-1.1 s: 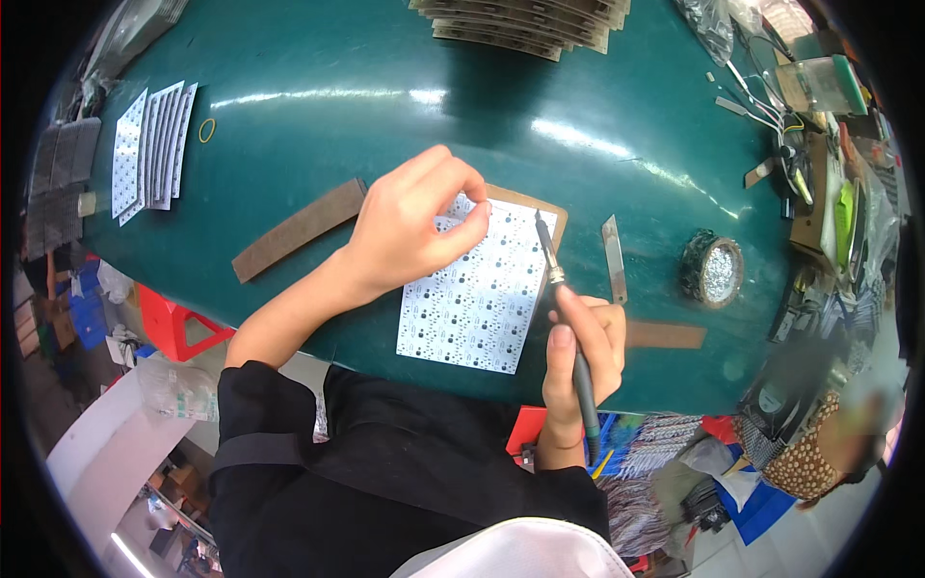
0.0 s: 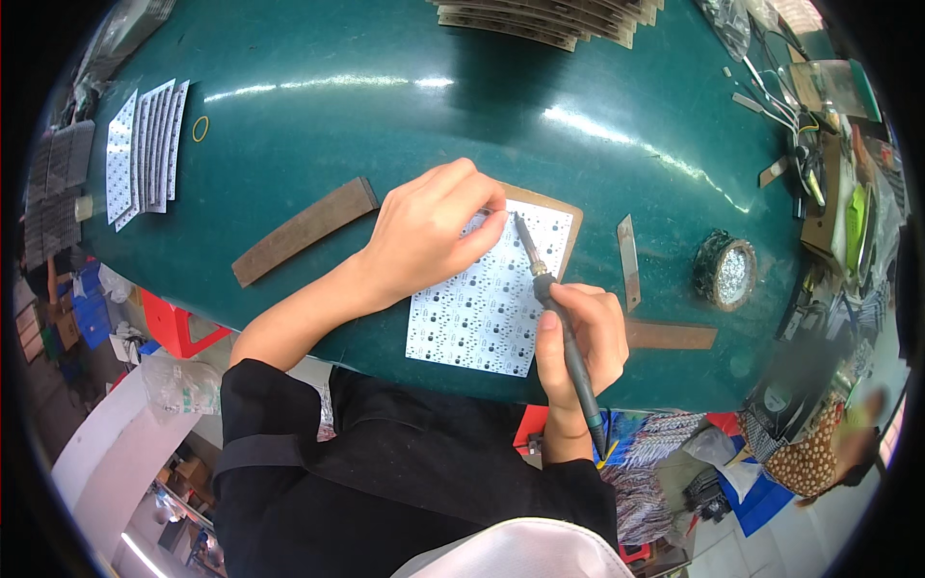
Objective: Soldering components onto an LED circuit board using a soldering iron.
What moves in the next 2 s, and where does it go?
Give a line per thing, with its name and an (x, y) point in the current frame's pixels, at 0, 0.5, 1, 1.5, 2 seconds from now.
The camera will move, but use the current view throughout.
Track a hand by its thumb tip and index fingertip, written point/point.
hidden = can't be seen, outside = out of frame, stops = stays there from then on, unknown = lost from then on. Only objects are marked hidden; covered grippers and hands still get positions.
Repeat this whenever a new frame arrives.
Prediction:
soldering iron: (562, 329) (687, 381) (568, 331) (577, 329) (508, 344)
left hand: (493, 215)/(486, 208) (472, 213)/(474, 192) (497, 214)/(492, 204) (485, 211)/(477, 196) (467, 231)/(459, 209)
right hand: (544, 308)/(560, 285) (698, 342)/(715, 334) (550, 304)/(566, 284) (559, 311)/(580, 291) (499, 321)/(504, 298)

